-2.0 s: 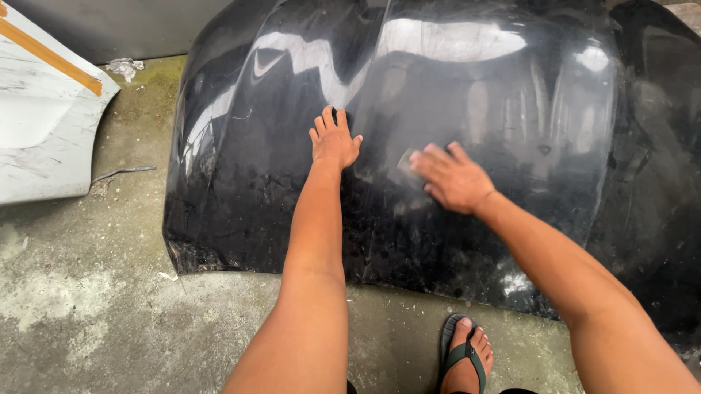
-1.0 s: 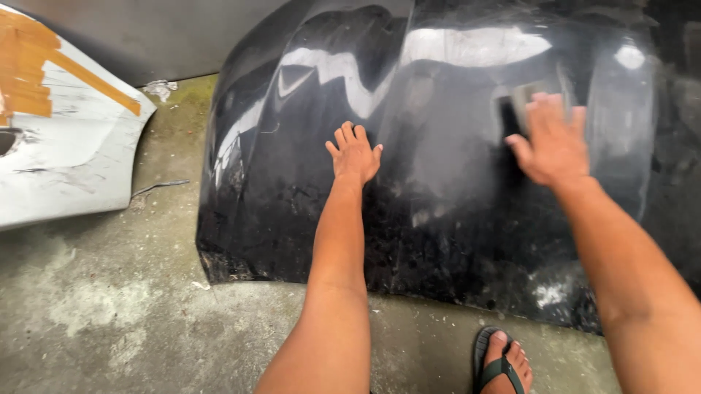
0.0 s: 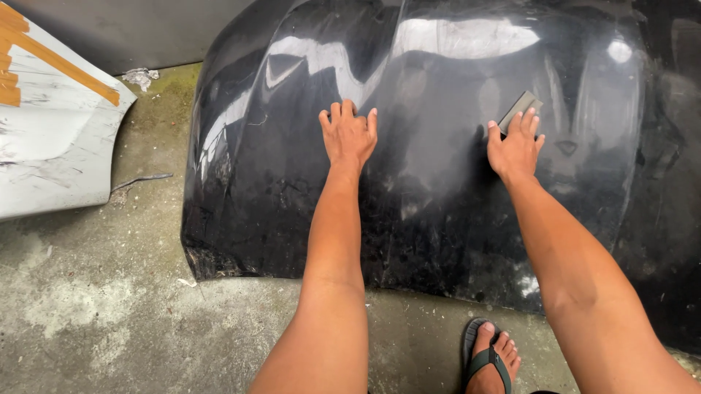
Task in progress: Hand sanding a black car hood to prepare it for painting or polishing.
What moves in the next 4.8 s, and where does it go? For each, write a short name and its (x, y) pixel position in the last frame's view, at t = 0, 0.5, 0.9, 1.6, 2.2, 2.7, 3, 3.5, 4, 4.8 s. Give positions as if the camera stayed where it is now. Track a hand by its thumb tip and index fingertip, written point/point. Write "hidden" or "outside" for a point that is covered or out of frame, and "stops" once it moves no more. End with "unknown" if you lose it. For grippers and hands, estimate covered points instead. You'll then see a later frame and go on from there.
grey sanding block: (517, 114) (510, 114) (405, 140) (427, 85) (503, 110) (543, 113) (399, 165) (547, 116) (540, 121) (412, 150)
left hand: (374, 111)/(362, 132) (370, 107)/(358, 126) (368, 111)/(341, 82) (320, 126)/(301, 115) (360, 148)/(370, 115) (356, 140)/(369, 119) stops
right hand: (492, 124)/(520, 116) (489, 119)/(512, 115) (397, 169)/(403, 141) (403, 123)/(425, 88) (478, 137)/(504, 114) (510, 128)/(544, 116) (399, 205)/(398, 168) (510, 128)/(545, 122) (503, 143)/(537, 127) (415, 180)/(414, 151)

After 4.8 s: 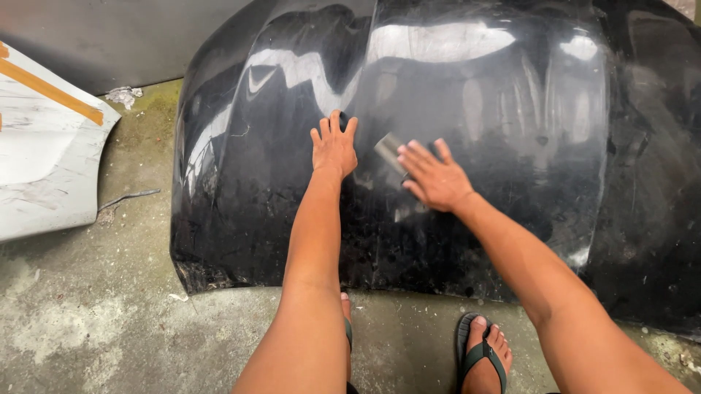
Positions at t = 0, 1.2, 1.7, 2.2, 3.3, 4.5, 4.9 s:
grey sanding block: (396, 155) (499, 111) (511, 113) (443, 138) (434, 152) (486, 118) (422, 162)
left hand: (343, 149)/(353, 124) (362, 151)/(364, 142) (368, 149)/(374, 134) (404, 151)/(414, 133) (395, 156)/(400, 140) (396, 157)/(402, 143) (393, 169)/(401, 130)
right hand: (402, 184)/(399, 156) (485, 135)/(500, 112) (486, 139)/(508, 114) (443, 170)/(442, 137) (439, 186)/(434, 154) (464, 150)/(488, 118) (437, 187)/(423, 161)

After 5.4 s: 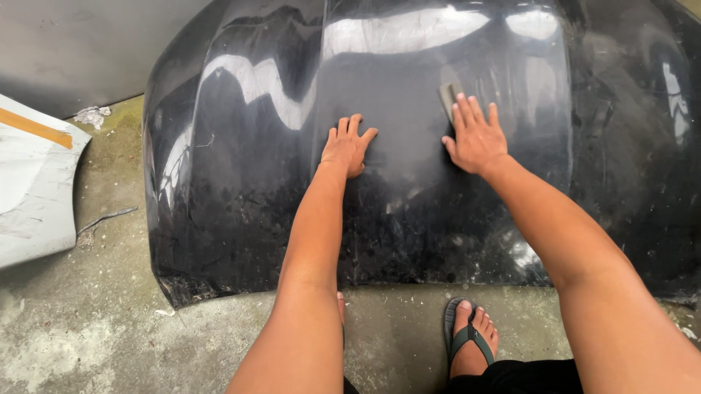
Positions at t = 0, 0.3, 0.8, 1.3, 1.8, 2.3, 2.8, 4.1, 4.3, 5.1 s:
grey sanding block: (455, 106) (433, 121) (444, 110) (441, 106) (451, 101) (429, 112) (406, 129) (426, 116) (434, 117) (388, 148)
left hand: (359, 164)/(372, 134) (359, 165)/(372, 135) (360, 166)/(371, 135) (358, 165)/(370, 135) (358, 165)/(370, 135) (358, 165)/(369, 134) (358, 165)/(369, 134) (347, 165)/(353, 136) stops
right hand: (444, 140)/(456, 107) (436, 153)/(434, 122) (434, 143)/(446, 110) (424, 138)/(443, 107) (432, 132)/(453, 103) (419, 146)/(429, 111) (408, 162)/(404, 127) (419, 152)/(427, 115) (413, 162)/(433, 117) (398, 177)/(388, 145)

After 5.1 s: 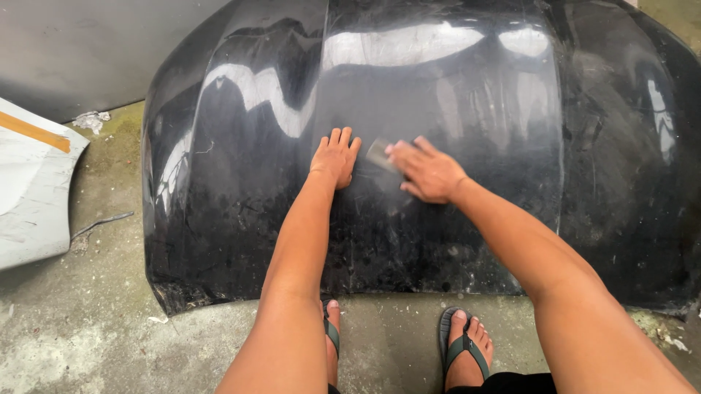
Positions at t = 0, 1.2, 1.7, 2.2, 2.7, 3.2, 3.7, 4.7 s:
grey sanding block: (388, 159) (436, 117) (416, 127) (393, 146) (415, 125) stops
left hand: (347, 175)/(354, 144) (347, 176)/(354, 143) (347, 176)/(354, 144) (347, 176)/(354, 143) (346, 177)/(354, 144) (337, 169)/(345, 140) (332, 167)/(324, 132) (333, 139)/(331, 113)
right hand: (397, 187)/(387, 156) (418, 148)/(440, 117) (406, 162)/(416, 127) (396, 179)/(391, 144) (394, 159)/(414, 126) (385, 162)/(410, 128) stops

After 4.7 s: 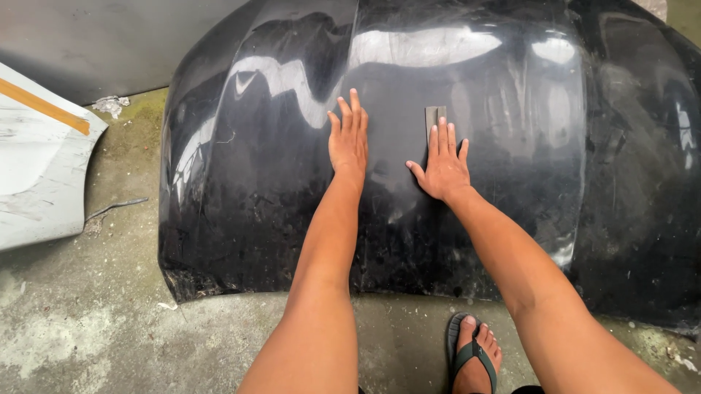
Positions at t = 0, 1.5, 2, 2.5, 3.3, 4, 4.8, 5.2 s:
grey sanding block: (436, 128) (427, 111) (427, 111) (481, 102) (466, 94) (510, 38) (521, 53) (469, 54)
left hand: (357, 135)/(357, 109) (390, 157)/(400, 140) (421, 190)/(433, 174) (405, 162)/(409, 145) (421, 115)/(412, 92) (415, 111)/(409, 84) (386, 110)/(355, 67) (389, 109)/(358, 70)
right hand: (406, 162)/(433, 130) (415, 138)/(424, 107) (421, 138)/(423, 107) (468, 124)/(483, 96) (453, 119)/(463, 89) (484, 49)/(513, 38) (497, 69)/(522, 51) (450, 76)/(469, 49)

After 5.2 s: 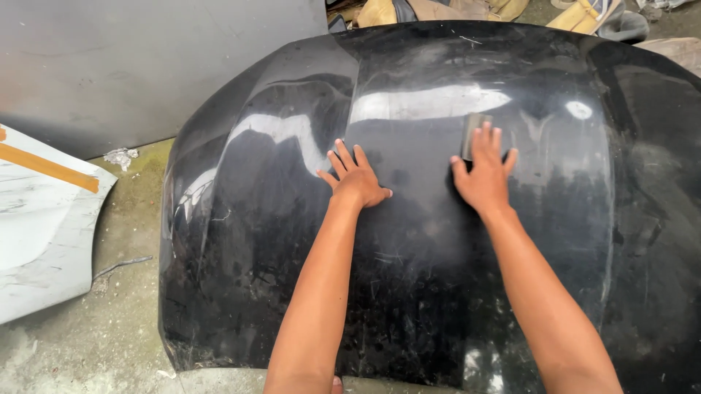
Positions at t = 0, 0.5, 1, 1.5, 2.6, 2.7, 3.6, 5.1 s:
grey sanding block: (476, 138) (368, 156) (345, 110) (505, 126) (560, 141) (543, 138) (532, 132) (400, 155)
left hand: (388, 195)/(355, 150) (360, 184)/(347, 150) (367, 177)/(349, 152) (372, 188)/(347, 153) (400, 196)/(378, 163) (402, 194)/(378, 163) (397, 201)/(379, 166) (363, 188)/(344, 165)
right hand: (455, 161)/(477, 131) (362, 187)/(364, 153) (339, 134)/(343, 106) (483, 134)/(511, 123) (541, 146)/(567, 140) (522, 143)/(547, 136) (504, 142)/(534, 131) (397, 181)/(399, 152)

